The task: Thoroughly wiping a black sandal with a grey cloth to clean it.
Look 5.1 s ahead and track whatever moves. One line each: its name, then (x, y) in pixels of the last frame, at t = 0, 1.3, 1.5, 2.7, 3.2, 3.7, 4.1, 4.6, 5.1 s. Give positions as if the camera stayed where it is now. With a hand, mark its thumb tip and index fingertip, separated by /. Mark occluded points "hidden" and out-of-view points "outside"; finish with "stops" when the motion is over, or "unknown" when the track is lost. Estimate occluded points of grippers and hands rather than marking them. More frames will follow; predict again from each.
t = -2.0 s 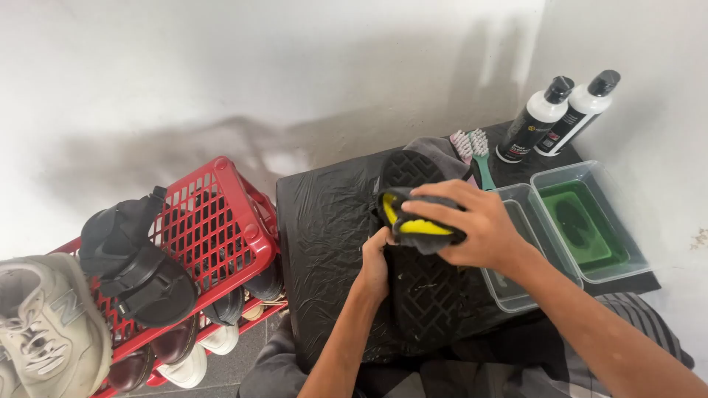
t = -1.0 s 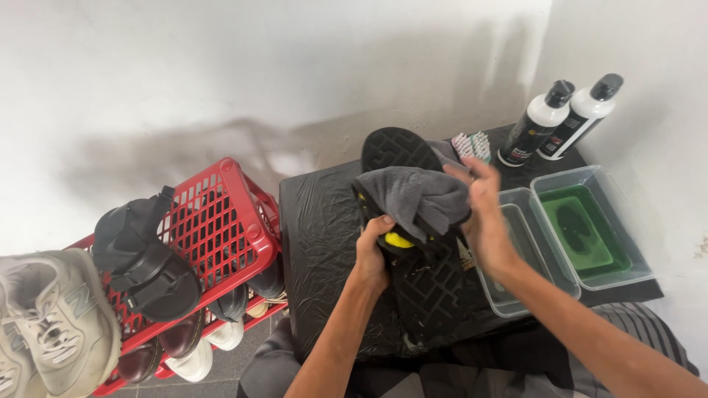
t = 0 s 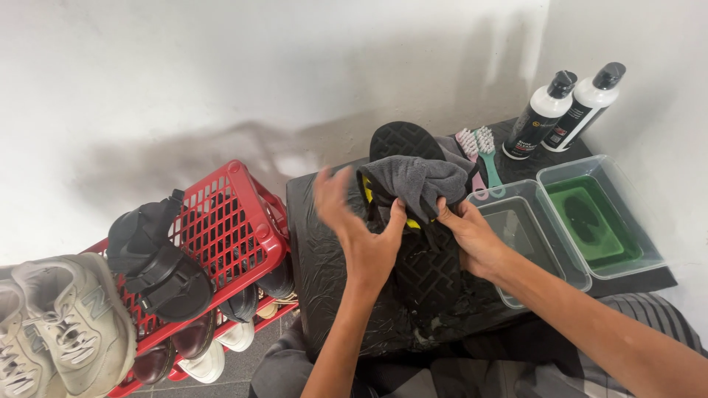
black strap sandal: (420, 234) (417, 239) (419, 243) (419, 241) (418, 243) (414, 244) (416, 243) (416, 250) (420, 249)
grey and yellow cloth: (412, 188) (436, 212) (422, 193) (414, 193) (398, 187) (409, 204) (376, 182) (405, 208) (377, 185)
left hand: (395, 200)/(346, 169) (442, 241)/(434, 221) (414, 221)/(410, 203) (395, 212)/(411, 173) (385, 204)/(394, 173) (398, 218)/(411, 198) (384, 203)/(370, 160) (413, 233)/(393, 201) (390, 198)/(376, 164)
right hand: (438, 198)/(425, 190) (433, 205)/(425, 209) (428, 207)/(418, 200) (433, 202)/(424, 201) (430, 200)/(421, 197) (422, 204)/(413, 205) (417, 205)/(409, 200) (418, 208)/(406, 206) (427, 210)/(419, 208)

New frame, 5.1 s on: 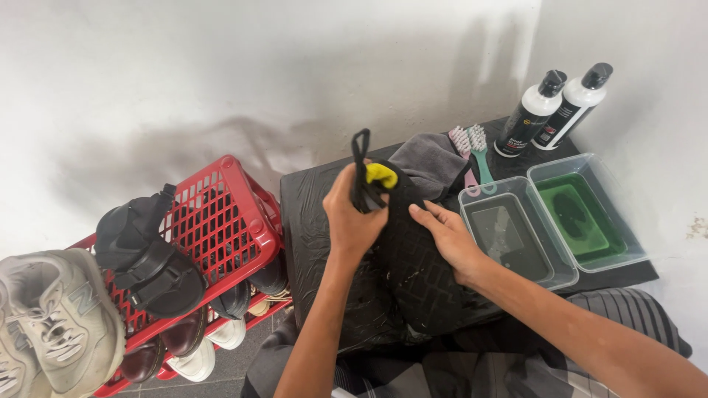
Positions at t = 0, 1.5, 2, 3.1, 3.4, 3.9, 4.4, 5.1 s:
grey and yellow cloth: (372, 181) (402, 204) (371, 201) (420, 205) (401, 189) (414, 221) (383, 200) (397, 210)
left hand: (384, 195)/(371, 160) (407, 225)/(414, 189) (376, 199)/(363, 194) (407, 225)/(424, 199) (423, 230)/(405, 172) (423, 242)/(403, 212) (412, 218)/(396, 179) (415, 226)/(412, 210)
right hand: (421, 207)/(412, 205) (428, 200)/(414, 207) (416, 208)/(406, 206) (421, 208)/(410, 210) (418, 206)/(403, 209) (417, 213)/(404, 219) (419, 202)/(404, 205) (422, 206)/(409, 210)

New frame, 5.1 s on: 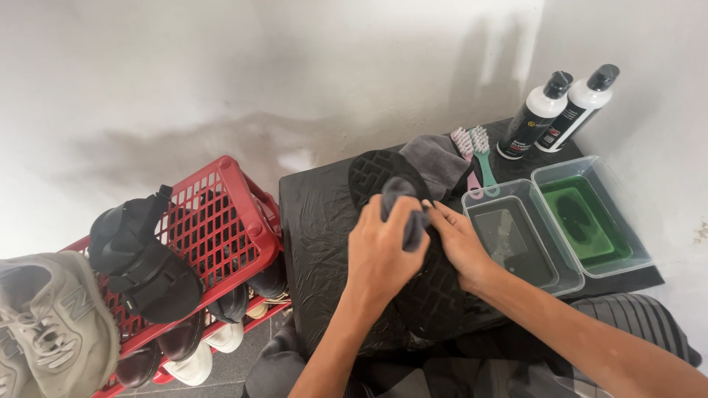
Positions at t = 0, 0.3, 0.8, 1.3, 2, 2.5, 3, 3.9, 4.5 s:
black strap sandal: (420, 248) (422, 243) (419, 246) (414, 244) (414, 246) (419, 238) (421, 244) (421, 244) (402, 275)
grey and yellow cloth: (403, 210) (396, 204) (400, 225) (352, 217) (360, 196) (411, 238) (407, 221) (407, 234) (349, 198)
left hand: (421, 227)/(418, 210) (416, 223)/(371, 162) (423, 233)/(434, 206) (396, 202)/(390, 177) (393, 202)/(378, 166) (445, 245)/(426, 227) (427, 224)/(405, 207) (428, 232)/(407, 215) (366, 201)/(345, 182)
right hand: (428, 206)/(414, 210) (429, 197)/(411, 202) (437, 204)/(420, 214) (421, 205)/(410, 210) (422, 208)/(406, 212) (444, 198)/(430, 209) (434, 204)/(419, 203) (437, 203)/(422, 205) (399, 235)/(397, 232)

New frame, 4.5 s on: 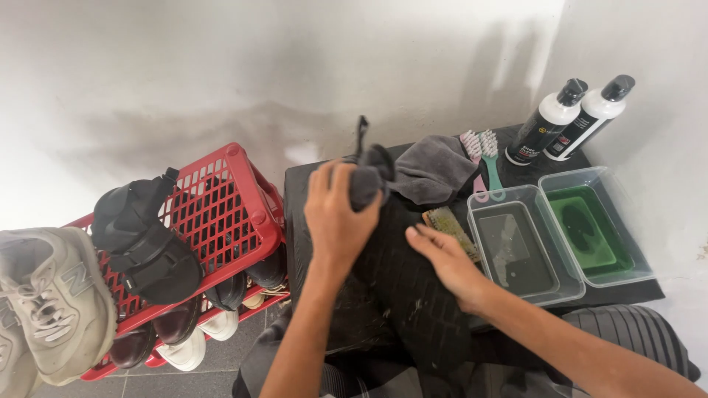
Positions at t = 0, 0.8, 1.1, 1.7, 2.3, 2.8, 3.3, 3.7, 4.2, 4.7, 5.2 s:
black strap sandal: (405, 270) (413, 264) (434, 233) (426, 238) (426, 239) (414, 239) (393, 229) (380, 237) (376, 248) (372, 236) (388, 245)
grey and yellow cloth: (367, 177) (305, 156) (364, 164) (362, 149) (355, 160) (355, 173) stops
left hand: (374, 193)/(355, 172) (329, 159)/(305, 165) (385, 174)/(358, 158) (370, 159)/(351, 154) (369, 168)/(353, 160) (386, 184)/(344, 147) (369, 218)/(377, 205) (370, 256)/(378, 242) (370, 247)/(363, 229) (368, 243)/(363, 219) (360, 248)/(378, 228)
right hand: (405, 229)/(402, 227) (434, 221)/(416, 215) (464, 191)/(442, 193) (452, 198)/(429, 200) (450, 198)/(428, 200) (441, 200)/(423, 200) (417, 186)/(401, 191) (392, 201)/(381, 201) (398, 181)/(414, 149) (391, 181)/(416, 151) (432, 174)/(415, 154)

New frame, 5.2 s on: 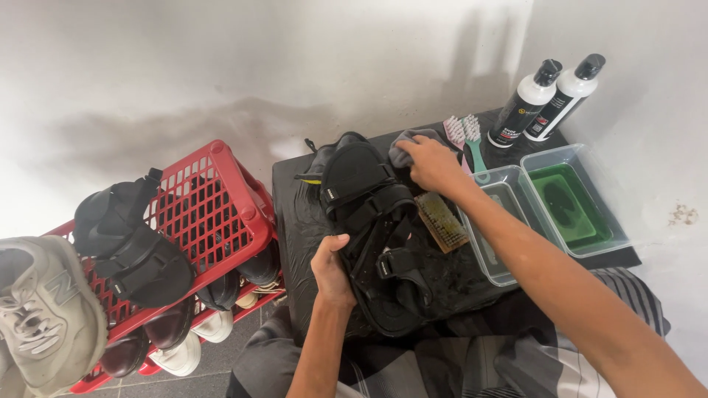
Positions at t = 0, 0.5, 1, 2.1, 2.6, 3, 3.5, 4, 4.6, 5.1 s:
black strap sandal: (374, 234) (379, 235) (391, 249) (403, 253) (413, 251) (410, 251) (416, 255) (417, 252) (416, 252) (419, 257)
grey and yellow cloth: (414, 150) (397, 141) (379, 148) (405, 137) (427, 146) (429, 134) (425, 153) (412, 135) (390, 141) (415, 169)
left hand: (346, 239)/(364, 218) (319, 221)/(378, 209) (344, 215)/(399, 216) (352, 220)/(402, 219) (367, 219)/(415, 222) (367, 221)/(407, 219) (375, 221)/(413, 220) (377, 223)/(414, 218) (371, 220)/(408, 217) (378, 220)/(410, 217)
right hand: (414, 163)/(396, 145) (426, 176)/(370, 145) (398, 183)/(359, 203) (373, 210)/(354, 176) (429, 183)/(419, 165) (402, 188)/(381, 158) (414, 150)/(408, 151) (399, 171)/(397, 146) (412, 175)/(409, 153) (430, 197)/(403, 189)

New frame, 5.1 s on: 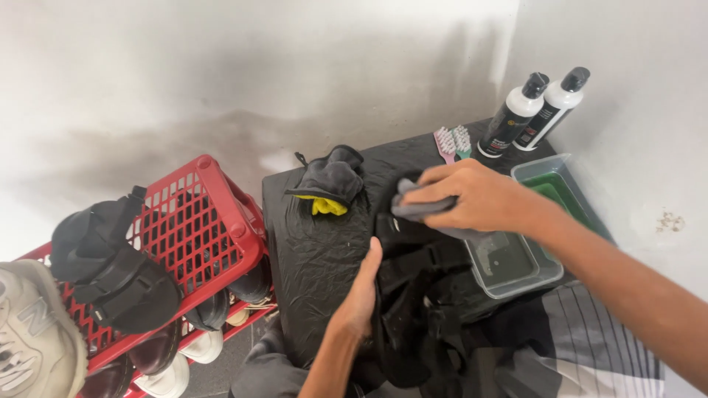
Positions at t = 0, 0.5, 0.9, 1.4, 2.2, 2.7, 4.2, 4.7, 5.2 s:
black strap sandal: (418, 274) (420, 274) (422, 276) (422, 270) (397, 263) (393, 259) (389, 261) (407, 266) (415, 271)
grey and yellow cloth: (425, 203) (424, 199) (420, 194) (427, 183) (394, 219) (393, 218) (408, 265) (427, 234) (492, 154)
left hand: (375, 239)/(407, 233) (370, 240)/(416, 238) (384, 242)/(422, 245) (374, 238)/(415, 238) (355, 233)/(403, 222) (353, 229)/(408, 220) (350, 236)/(397, 229) (369, 233)/(416, 232) (401, 270)/(420, 258)
right hand: (427, 214)/(399, 206) (426, 211)/(405, 208) (415, 208)/(400, 202) (430, 200)/(409, 197) (391, 230)/(371, 221) (384, 243)/(370, 213) (413, 270)/(394, 273) (429, 239)/(413, 232) (489, 148)/(528, 121)

